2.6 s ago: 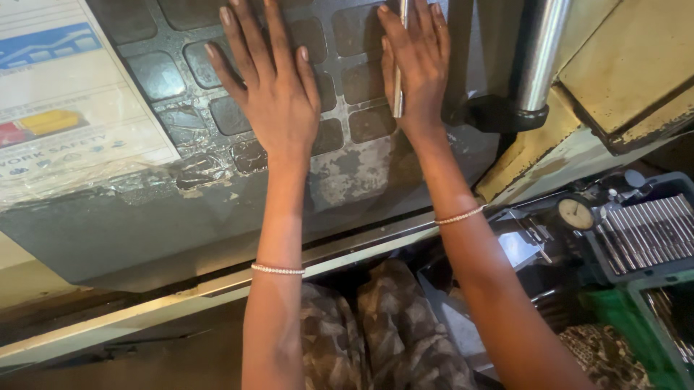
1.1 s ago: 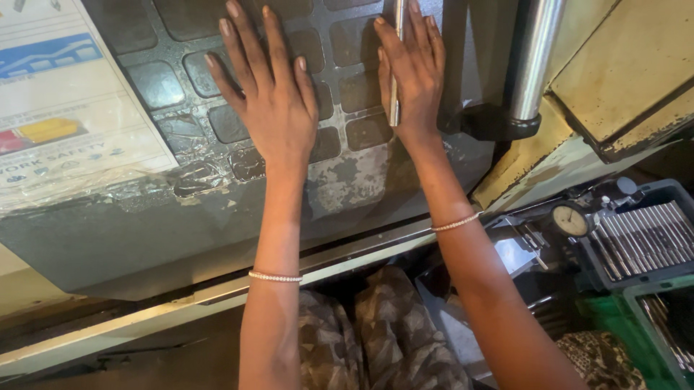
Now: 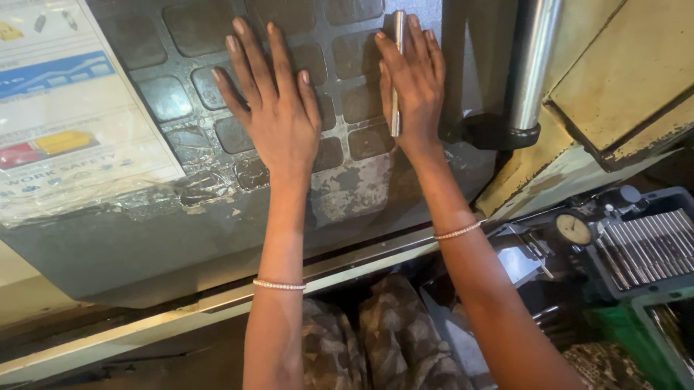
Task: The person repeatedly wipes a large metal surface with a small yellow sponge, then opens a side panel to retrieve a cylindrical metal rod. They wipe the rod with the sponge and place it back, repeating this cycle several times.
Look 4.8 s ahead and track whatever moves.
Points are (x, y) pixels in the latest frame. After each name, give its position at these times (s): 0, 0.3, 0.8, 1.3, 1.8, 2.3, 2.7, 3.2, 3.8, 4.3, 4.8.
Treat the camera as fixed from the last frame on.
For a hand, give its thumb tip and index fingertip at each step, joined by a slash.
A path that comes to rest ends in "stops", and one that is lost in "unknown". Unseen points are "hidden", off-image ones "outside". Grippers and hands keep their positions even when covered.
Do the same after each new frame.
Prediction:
shiny cylindrical metal rod: (397, 74) (397, 73) (397, 74) (399, 75) (398, 75) (394, 72) (392, 74) (393, 77) (393, 84) stops
left hand: (298, 70)/(270, 27) (298, 69)/(269, 26) (299, 70)/(271, 27) (300, 72)/(271, 28) (300, 71)/(271, 27) (299, 68)/(269, 20) (299, 68)/(268, 24) (302, 66)/(275, 39) (304, 67)/(279, 47) (303, 65)/(281, 47) (304, 67)/(284, 49)

